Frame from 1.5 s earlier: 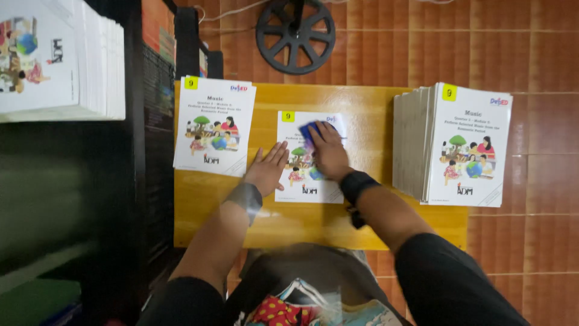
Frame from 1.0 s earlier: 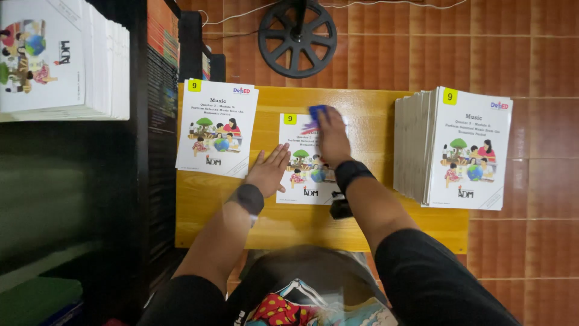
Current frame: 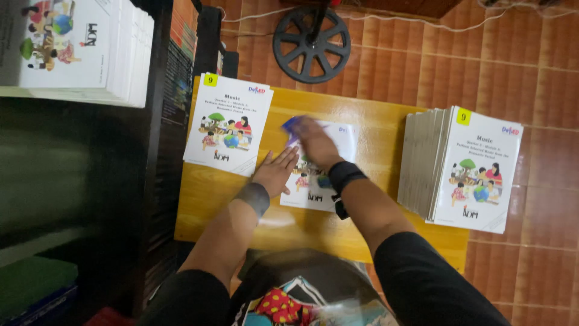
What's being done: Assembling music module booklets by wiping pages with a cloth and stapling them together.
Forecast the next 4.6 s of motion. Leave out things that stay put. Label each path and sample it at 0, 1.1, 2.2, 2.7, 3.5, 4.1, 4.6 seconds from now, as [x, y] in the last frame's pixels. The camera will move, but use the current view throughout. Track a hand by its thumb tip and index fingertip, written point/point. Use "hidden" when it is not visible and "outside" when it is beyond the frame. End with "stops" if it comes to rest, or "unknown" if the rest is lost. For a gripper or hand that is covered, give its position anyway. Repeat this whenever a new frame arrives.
blue cloth with purple strands: [295, 128] [286, 137] [337, 137] [325, 123] [304, 120] [316, 190] [322, 182]
right hand: [302, 142]/[292, 125] [294, 157]/[286, 132] [337, 152]/[341, 128] [325, 139]/[324, 119] [306, 140]/[309, 114] [324, 205]/[313, 183] [330, 192]/[317, 179]

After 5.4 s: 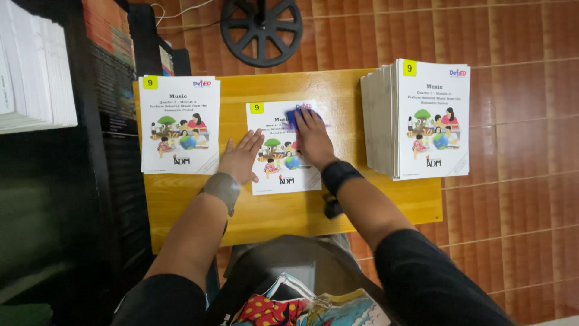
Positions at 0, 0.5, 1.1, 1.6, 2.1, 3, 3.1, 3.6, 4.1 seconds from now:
white Music module booklet: [284, 148] [285, 146] [284, 148] [300, 146] [290, 146] [300, 148] stops
blue cloth with purple strands: [298, 118] [306, 158] [305, 158] [299, 147] [322, 158] [310, 124] [314, 109] [316, 96] [316, 138]
left hand: [256, 181]/[263, 134] [258, 181]/[263, 136] [259, 138]/[239, 131] [290, 157]/[287, 125] [300, 158]/[304, 135] [276, 194]/[276, 149] stops
right hand: [299, 137]/[297, 113] [311, 176]/[299, 157] [310, 169]/[303, 151] [301, 146]/[302, 130] [314, 141]/[309, 137] [314, 138]/[311, 119] [311, 124]/[317, 103] [315, 111]/[319, 90] [321, 151]/[322, 131]

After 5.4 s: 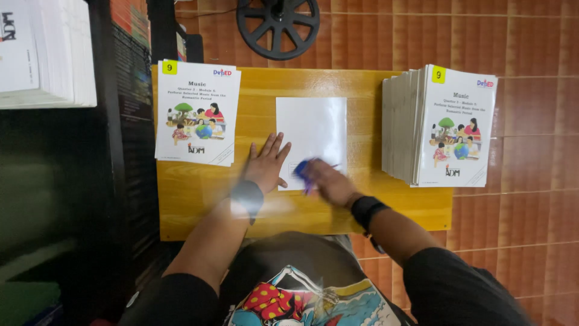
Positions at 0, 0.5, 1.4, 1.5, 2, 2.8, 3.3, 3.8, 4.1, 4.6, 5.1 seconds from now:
white Music module booklet: [311, 143] [312, 144] [312, 143] [312, 144] [312, 142] [311, 143] [310, 140] [312, 139] [312, 139] [311, 131] [316, 131]
blue cloth with purple strands: [304, 172] [283, 106] [296, 178] [309, 153] [262, 112] [334, 110] [270, 117] [291, 112] [301, 121] [320, 133] [346, 102]
left hand: [284, 184]/[290, 142] [285, 187]/[289, 144] [284, 184]/[288, 142] [285, 187]/[289, 143] [284, 187]/[286, 146] [285, 187]/[288, 142] [283, 182]/[285, 141] [292, 133]/[286, 118] [303, 119]/[293, 104] [284, 141]/[292, 103] [281, 141]/[292, 104]
right hand: [319, 185]/[302, 170] [295, 108]/[291, 96] [308, 191]/[293, 175] [320, 165]/[310, 166] [276, 128]/[263, 108] [334, 122]/[338, 103] [284, 133]/[271, 112] [282, 136]/[275, 118] [287, 136]/[282, 120] [333, 146]/[318, 131] [342, 116]/[356, 98]

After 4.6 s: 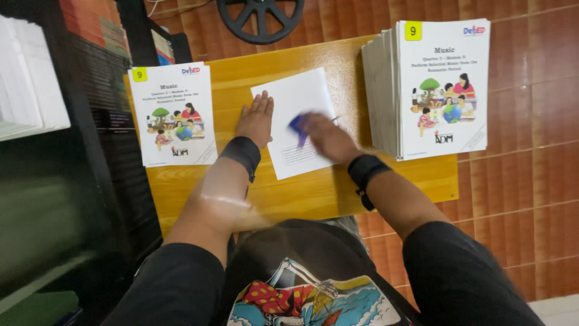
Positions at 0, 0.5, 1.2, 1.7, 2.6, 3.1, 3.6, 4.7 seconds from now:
white Music module booklet: [295, 124] [300, 123] [297, 134] [289, 162] [285, 182] [289, 192] [295, 184] [304, 180]
blue cloth with purple strands: [299, 126] [324, 89] [314, 103] [281, 118] [242, 170] [251, 189] [257, 192] [265, 180]
left hand: [269, 139]/[271, 99] [266, 138]/[271, 100] [270, 136]/[269, 106] [269, 125]/[274, 105] [257, 161]/[260, 150] [267, 169]/[271, 149] [273, 164]/[273, 151] [271, 163]/[273, 148]
right hand: [315, 138]/[297, 124] [323, 104]/[335, 83] [314, 96]/[319, 89] [283, 116]/[278, 95] [245, 137]/[252, 140] [260, 160]/[266, 163] [270, 162]/[275, 166] [272, 160]/[280, 157]

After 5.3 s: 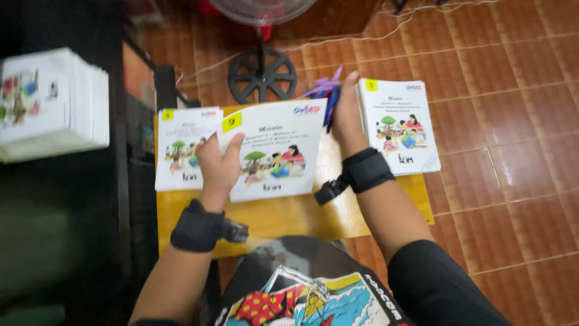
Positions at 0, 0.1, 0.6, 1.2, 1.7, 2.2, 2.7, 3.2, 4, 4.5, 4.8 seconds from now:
white Music module booklet: [274, 151] [271, 149] [267, 147] [263, 163] [261, 159] [258, 160] [244, 142] [248, 165] [251, 160] [250, 159] [238, 134]
blue cloth with purple strands: [329, 100] [320, 102] [312, 106] [293, 121] [286, 127] [284, 130] [306, 126] [310, 120] [287, 131] [289, 130] [317, 120]
left hand: [240, 136]/[236, 129] [238, 134]/[233, 127] [231, 128]/[227, 124] [261, 127]/[255, 120] [249, 126]/[243, 126] [243, 127]/[240, 124] [217, 118]/[192, 97] [264, 138]/[248, 138] [246, 135]/[251, 135] [247, 131]/[245, 131] [207, 111]/[200, 114]
right hand: [360, 74]/[331, 87] [352, 77]/[316, 86] [308, 106]/[302, 89] [277, 128]/[282, 111] [272, 134]/[278, 116] [269, 137]/[276, 118] [295, 134]/[297, 121] [307, 119]/[303, 104] [280, 136]/[278, 121] [279, 139]/[277, 123] [309, 123]/[308, 111]

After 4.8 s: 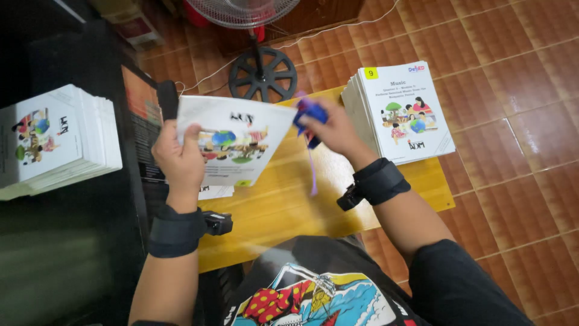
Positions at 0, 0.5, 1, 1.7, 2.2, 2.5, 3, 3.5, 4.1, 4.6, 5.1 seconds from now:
white Music module booklet: [230, 142] [255, 152] [259, 170] [241, 158] [239, 168] [259, 172] [254, 172] [254, 157] [228, 141] [244, 146] [253, 138]
blue cloth with purple strands: [309, 119] [297, 124] [281, 130] [305, 147] [290, 142] [303, 136] [300, 145] [316, 131] [310, 157] [313, 165] [305, 174]
left hand: [196, 124]/[191, 128] [218, 129]/[183, 116] [247, 136]/[244, 143] [199, 125]/[197, 130] [267, 156]/[258, 135] [265, 145]/[253, 145] [258, 147]/[252, 151] [223, 132]/[218, 133] [190, 141]/[194, 134] [211, 144]/[206, 135] [238, 148]/[224, 139]
right hand: [301, 123]/[300, 110] [284, 124]/[283, 117] [270, 138]/[270, 126] [295, 155]/[294, 146] [288, 149]/[284, 144] [290, 145]/[286, 126] [287, 157]/[288, 145] [303, 137]/[302, 128] [310, 175]/[316, 144] [308, 145]/[306, 142] [280, 143]/[273, 130]

